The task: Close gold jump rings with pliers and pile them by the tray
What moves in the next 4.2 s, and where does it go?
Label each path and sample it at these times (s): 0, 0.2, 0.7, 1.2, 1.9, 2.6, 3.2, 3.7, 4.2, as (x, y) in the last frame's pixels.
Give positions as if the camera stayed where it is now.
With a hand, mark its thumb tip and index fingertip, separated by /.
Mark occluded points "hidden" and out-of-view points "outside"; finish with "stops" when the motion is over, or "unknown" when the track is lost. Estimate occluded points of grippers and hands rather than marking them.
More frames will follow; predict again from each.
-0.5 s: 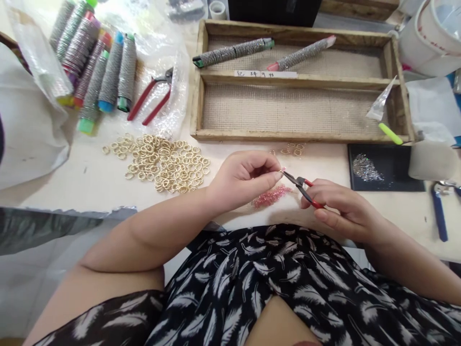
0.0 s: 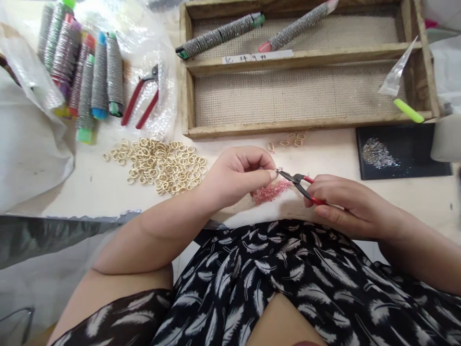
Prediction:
left hand: (278, 179)/(270, 180) (278, 179)/(271, 183) (274, 173)/(271, 184) (278, 176)/(270, 178) (281, 179)/(273, 184) (283, 179)/(276, 180) (282, 179)/(277, 186) stops
right hand: (313, 212)/(317, 217) (311, 211)/(319, 218) (305, 211)/(311, 218) (314, 211)/(313, 220) (316, 216)/(306, 220) (320, 211)/(311, 217) (327, 210)/(325, 219) (323, 217)/(327, 220) (318, 215)/(324, 219)

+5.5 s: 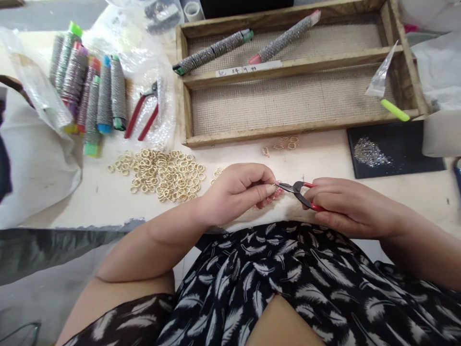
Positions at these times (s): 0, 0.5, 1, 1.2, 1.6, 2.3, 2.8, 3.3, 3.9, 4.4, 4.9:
left hand: (280, 189)/(274, 198) (281, 190)/(273, 198) (276, 186)/(272, 193) (273, 186)/(271, 193) (272, 185)/(271, 192) (268, 181)/(267, 190) (267, 183)/(268, 191) (271, 187)/(267, 196) (271, 192)/(264, 202) stops
right hand: (311, 216)/(327, 224) (313, 217)/(327, 223) (311, 217)/(326, 222) (309, 217)/(322, 223) (308, 217)/(322, 224) (302, 218)/(318, 223) (300, 217)/(319, 222) (300, 216)/(317, 222) (303, 218)/(316, 223) (305, 221)/(320, 227) (307, 220)/(326, 227)

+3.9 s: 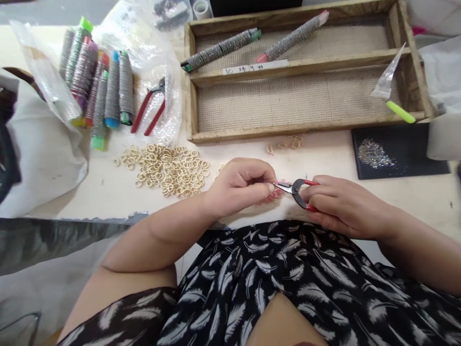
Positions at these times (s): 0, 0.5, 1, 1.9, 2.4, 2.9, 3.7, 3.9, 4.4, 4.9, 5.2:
gold jump ring with pink bead: (274, 185) (273, 186) (273, 185) (278, 173) stops
left hand: (275, 189)/(268, 199) (276, 189)/(268, 200) (274, 188)/(269, 199) (286, 179)/(277, 180) (290, 178)/(279, 174) (290, 177)/(276, 177) (283, 176)/(274, 179) (282, 176)/(273, 179) (281, 176)/(274, 180) stops
right hand: (306, 216)/(318, 221) (307, 219)/(322, 225) (309, 218)/(329, 226) (307, 213)/(327, 219) (306, 209)/(326, 217) (303, 211)/(323, 218) (307, 213)/(315, 219) (309, 213)/(314, 219) (308, 213)/(316, 219) (307, 213)/(323, 220) (305, 212)/(324, 219)

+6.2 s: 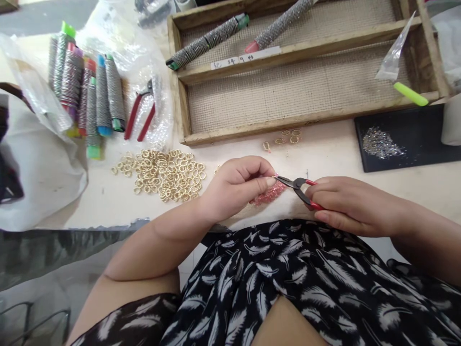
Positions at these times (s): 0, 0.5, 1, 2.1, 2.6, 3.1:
red-handled needle-nose pliers: (300, 185) (300, 187) (301, 187) (304, 183) (304, 182) (371, 169)
gold jump ring with pink bead: (275, 178) (276, 176) (277, 174) (275, 172) (269, 168) (265, 142)
left hand: (278, 183)/(272, 185) (281, 184)/(272, 184) (282, 180)/(271, 181) (286, 176)/(271, 179) (278, 170)/(265, 174) (258, 153)/(266, 135)
right hand: (311, 216)/(329, 223) (314, 217)/(320, 227) (324, 219)/(309, 229) (319, 217)/(305, 222) (319, 209)/(320, 221) (378, 201)/(381, 215)

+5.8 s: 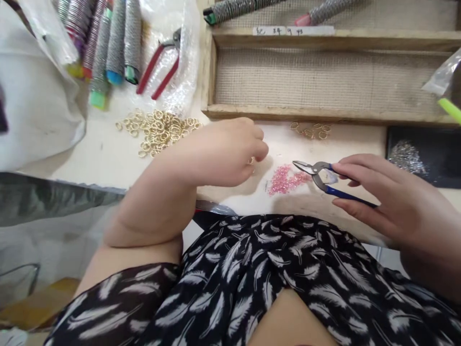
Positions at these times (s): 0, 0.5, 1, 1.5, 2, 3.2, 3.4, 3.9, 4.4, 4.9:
blue-handled pliers: (324, 176) (331, 177) (338, 175) (347, 184) (344, 185) (340, 180) (340, 180) (338, 177) (330, 178) (336, 170)
gold jump ring: (252, 161) (266, 163) (274, 161) (276, 150) hidden hidden hidden hidden hidden hidden
left hand: (258, 143)/(259, 143) (262, 164)/(261, 168) (274, 160)/(282, 172) (276, 159)/(289, 161) (283, 155)/(288, 162) (286, 165)/(283, 170) (286, 164)/(283, 168) (289, 167)/(285, 172) (296, 173)/(290, 181) (299, 155)/(296, 157)
right hand: (337, 199)/(323, 172) (342, 190)/(332, 184) (352, 187)/(341, 184) (364, 197)/(355, 191) (361, 197)/(353, 192) (356, 194)/(348, 185) (354, 193)/(345, 182) (354, 191)/(345, 182) (347, 195)/(335, 181) (345, 190)/(347, 170)

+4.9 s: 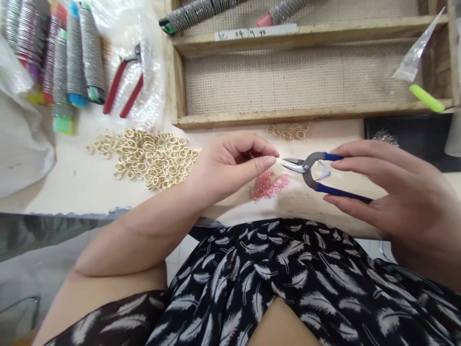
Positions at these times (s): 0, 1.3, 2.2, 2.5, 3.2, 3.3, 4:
blue-handled pliers: (317, 171) (316, 168) (304, 168) (304, 168) (307, 167) (307, 167) (304, 171)
gold jump ring: hidden hidden hidden hidden hidden (251, 148) (263, 154)
small pink bead: (278, 157) (278, 150) (274, 145) (273, 145) (277, 144) (277, 143) (273, 151)
left hand: (275, 161)/(273, 163) (273, 150)/(276, 158) (273, 152)/(279, 152) (271, 150)/(275, 160) (262, 153)/(274, 145) (255, 160)/(272, 140) (263, 150)/(263, 141)
right hand: (328, 191)/(326, 171) (321, 195)/(323, 168) (309, 193)/(311, 166) (309, 193)/(311, 165) (311, 193)/(312, 168) (312, 192)/(314, 168) (312, 196)/(310, 169)

